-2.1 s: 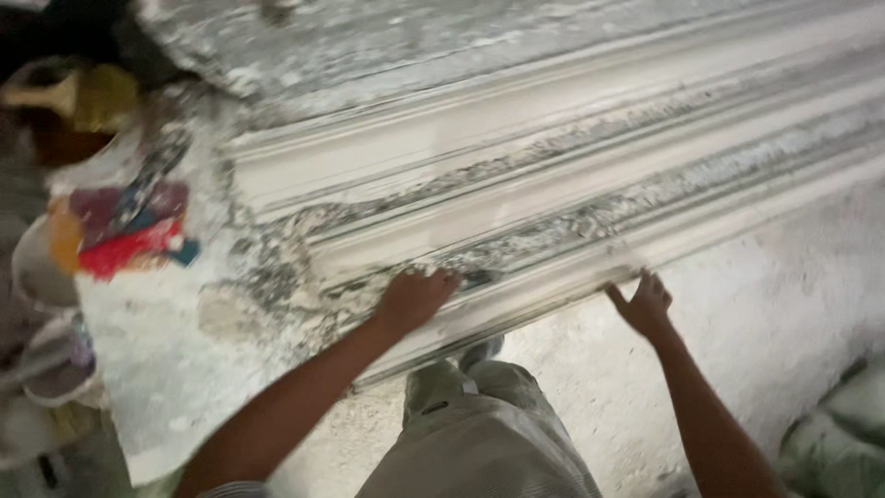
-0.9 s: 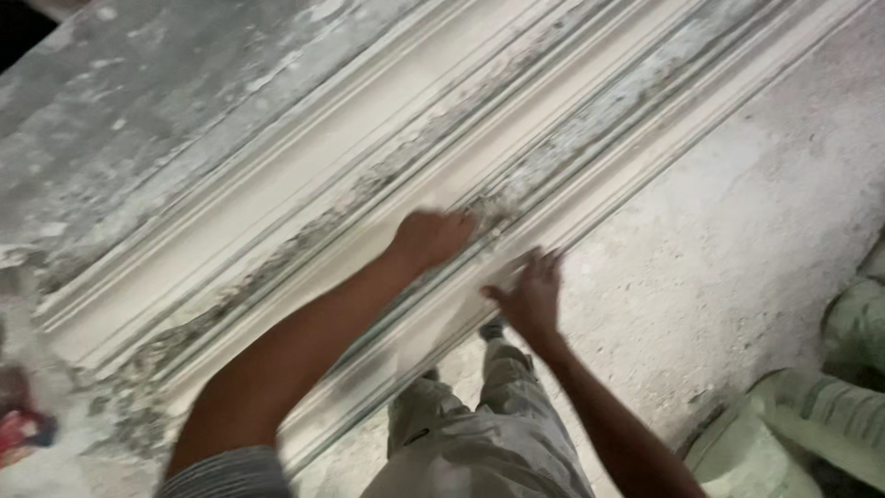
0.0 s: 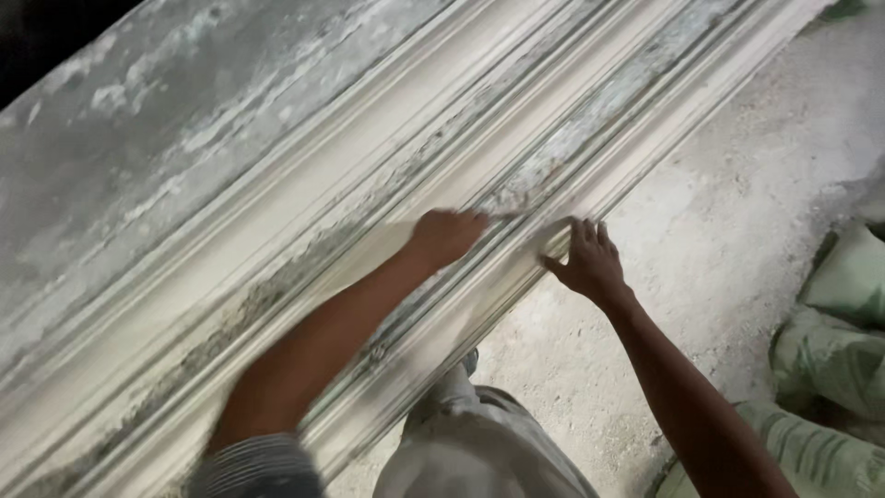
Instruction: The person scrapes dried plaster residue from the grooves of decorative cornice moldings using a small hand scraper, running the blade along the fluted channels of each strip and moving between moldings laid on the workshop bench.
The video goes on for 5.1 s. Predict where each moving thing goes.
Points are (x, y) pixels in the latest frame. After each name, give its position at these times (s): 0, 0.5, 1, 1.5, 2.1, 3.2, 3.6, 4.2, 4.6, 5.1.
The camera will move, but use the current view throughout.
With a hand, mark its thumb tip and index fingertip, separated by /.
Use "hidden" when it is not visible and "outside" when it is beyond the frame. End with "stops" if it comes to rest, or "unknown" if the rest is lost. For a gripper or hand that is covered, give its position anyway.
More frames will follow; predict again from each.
small metal hand scraper: (498, 217) (565, 167) (662, 67) (670, 53) outside outside outside (723, 274) (621, 345) (514, 410)
left hand: (480, 233)/(480, 227) (543, 180)/(535, 181) (648, 79)/(644, 70) (654, 68)/(652, 61) outside outside outside (734, 266)/(700, 274) (652, 329)/(629, 346) (529, 398)/(509, 420)
right hand: (541, 261)/(573, 217) (564, 236)/(598, 198) (674, 143)/(695, 111) (689, 97)/(710, 84) (818, 33)/(811, 24) outside outside (656, 167)/(638, 174) (591, 252)/(587, 254) (485, 337)/(473, 336)

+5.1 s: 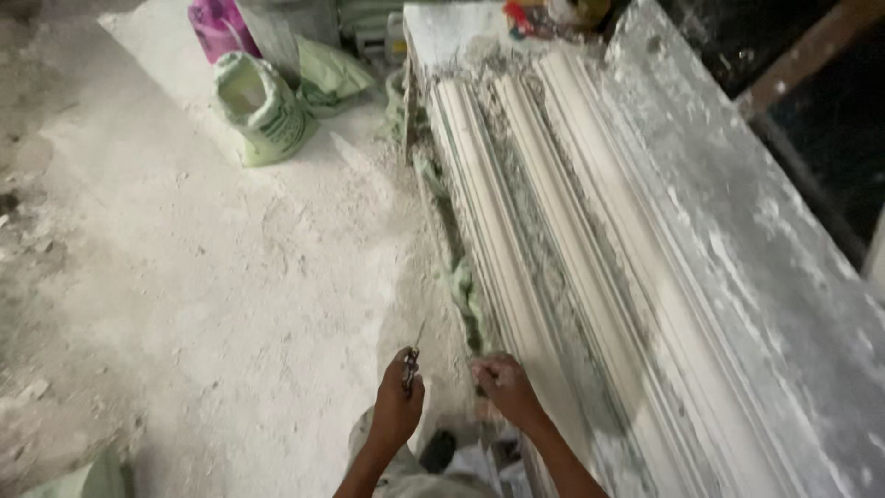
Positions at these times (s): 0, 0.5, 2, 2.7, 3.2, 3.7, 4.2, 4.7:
small metal hand scraper: (412, 360) (453, 227) (448, 187) (438, 149) (433, 141) (438, 191) (455, 234) (460, 254)
left hand: (415, 378)/(406, 351) (450, 273)/(447, 244) (441, 217)/(442, 194) (431, 175)/(436, 150) (430, 152)/(431, 140) (423, 200)/(424, 195) (430, 218)/(432, 225) (436, 242)/(447, 250)
right hand: (479, 372)/(478, 367) (499, 270)/(511, 253) (490, 236)/(500, 220) (477, 197)/(489, 181) (477, 197)/(488, 184) (475, 212)/(485, 197) (484, 375)/(505, 384) (459, 335)/(486, 355)

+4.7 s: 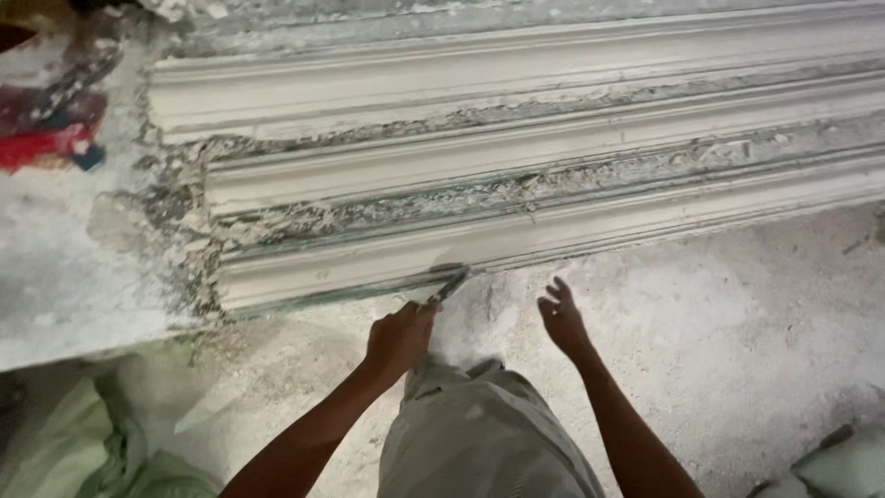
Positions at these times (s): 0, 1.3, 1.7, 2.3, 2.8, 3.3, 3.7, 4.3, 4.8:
small metal hand scraper: (448, 288) (580, 259) (610, 257) (697, 245) (661, 246) (689, 241) (710, 239) (781, 230) (784, 229)
left hand: (434, 318)/(440, 303) (573, 283)/(575, 271) (605, 283)/(608, 271) (684, 266)/(686, 257) (649, 275)/(646, 262) (672, 271)/(681, 257) (701, 266)/(694, 264) (771, 251)/(769, 240) (771, 256)/(773, 240)
right hand: (535, 294)/(553, 267) (653, 289)/(649, 272) (659, 284)/(656, 267) (694, 292)/(687, 277) (764, 302)/(752, 300) (753, 274)/(743, 262) (765, 272)/(755, 263) (800, 269)/(787, 260) (846, 252)/(839, 235)

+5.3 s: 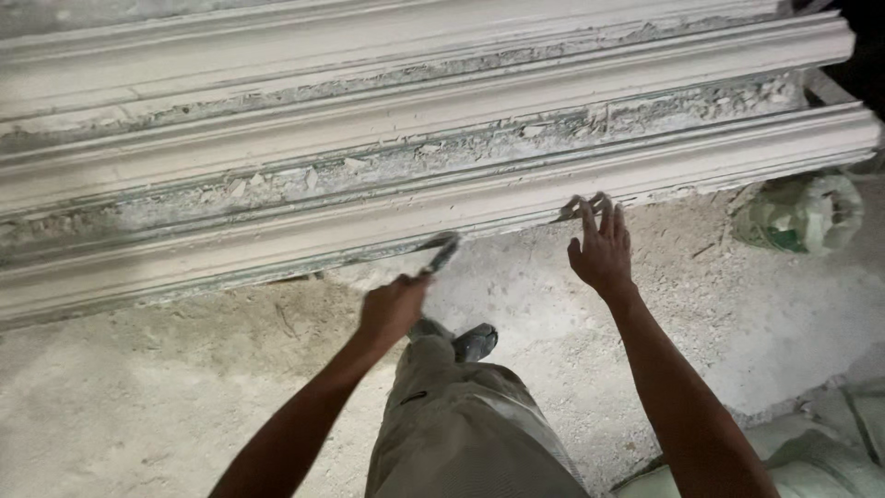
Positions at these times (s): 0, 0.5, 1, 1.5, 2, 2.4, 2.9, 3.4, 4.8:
small metal hand scraper: (438, 260) (483, 250) (491, 250) (547, 230) (567, 207) (557, 182) (552, 201) (543, 236) (549, 208)
long white cornice molding with green edges: (304, 241) (304, 241) (304, 241) (304, 241) (304, 241) (369, 243) (360, 239) (380, 218) (380, 218)
left hand: (418, 292)/(429, 274) (459, 281)/(470, 263) (483, 278)/(491, 264) (537, 260)/(545, 248) (539, 241)/(545, 213) (539, 209)/(543, 191) (526, 227)/(537, 207) (521, 259)/(536, 241) (529, 242)/(538, 217)
right hand: (573, 240)/(586, 198) (577, 243)/(573, 204) (588, 236)/(586, 206) (643, 240)/(643, 229) (768, 190)/(745, 187) (843, 138)/(824, 143) (815, 153)/(805, 159) (693, 228)/(680, 225) (641, 247)/(632, 239)

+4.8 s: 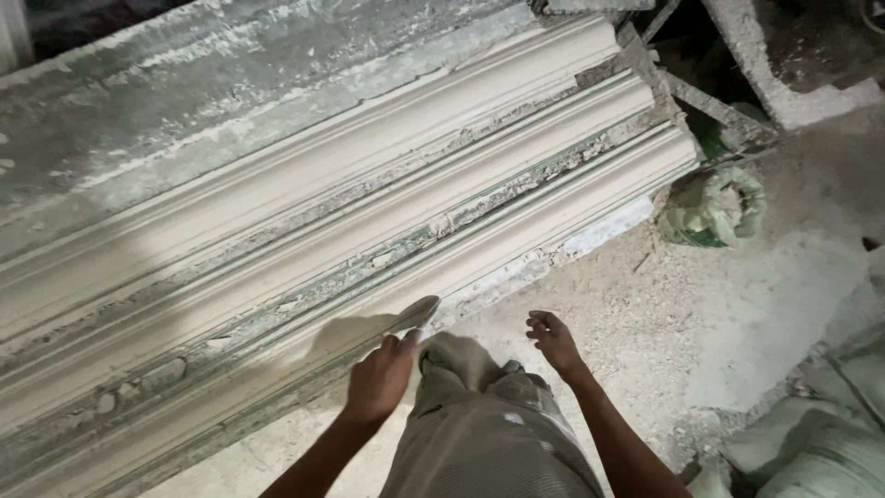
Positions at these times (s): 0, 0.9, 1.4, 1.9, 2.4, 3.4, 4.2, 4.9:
small metal hand scraper: (420, 320) (485, 287) (513, 259) (505, 261) (531, 261) (636, 208) (651, 202) (522, 273)
left hand: (408, 360)/(412, 332) (490, 313)/(485, 312) (509, 286)/(504, 299) (492, 286)/(498, 279) (509, 295)/(514, 287) (630, 234)/(621, 235) (644, 240)/(644, 225) (514, 296)/(514, 281)
right hand: (532, 318)/(527, 309) (550, 315)/(542, 309) (574, 298)/(564, 293) (563, 269)/(555, 266) (590, 280)/(580, 276) (669, 192)/(677, 160) (667, 179)/(652, 179) (684, 202)/(667, 198)

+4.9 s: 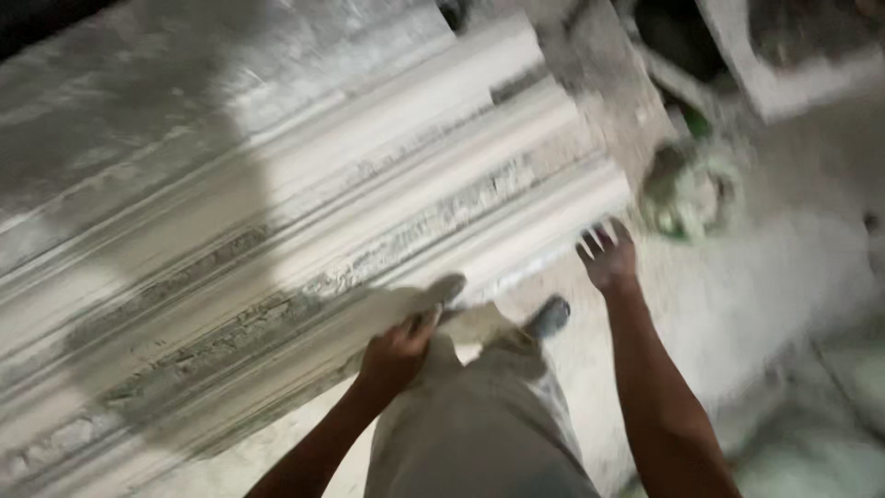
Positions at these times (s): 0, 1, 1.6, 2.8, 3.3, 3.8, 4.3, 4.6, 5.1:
small metal hand scraper: (437, 307) (451, 297) (494, 279) (460, 298) (523, 278) (625, 232) (488, 289) (570, 240) (580, 238)
left hand: (426, 333)/(430, 315) (429, 321)/(441, 305) (465, 303)/(472, 285) (446, 318)/(450, 298) (519, 317)/(527, 290) (612, 266)/(629, 235) (474, 312)/(485, 289) (542, 265)/(543, 262) (565, 255)/(566, 254)
right hand: (621, 217)/(606, 210) (488, 281)/(529, 257) (488, 290)/(528, 266) (530, 293)/(527, 284) (559, 286)/(552, 282) (621, 293)/(610, 285) (622, 216)/(597, 203) (645, 213)/(618, 204) (638, 217)/(606, 203)

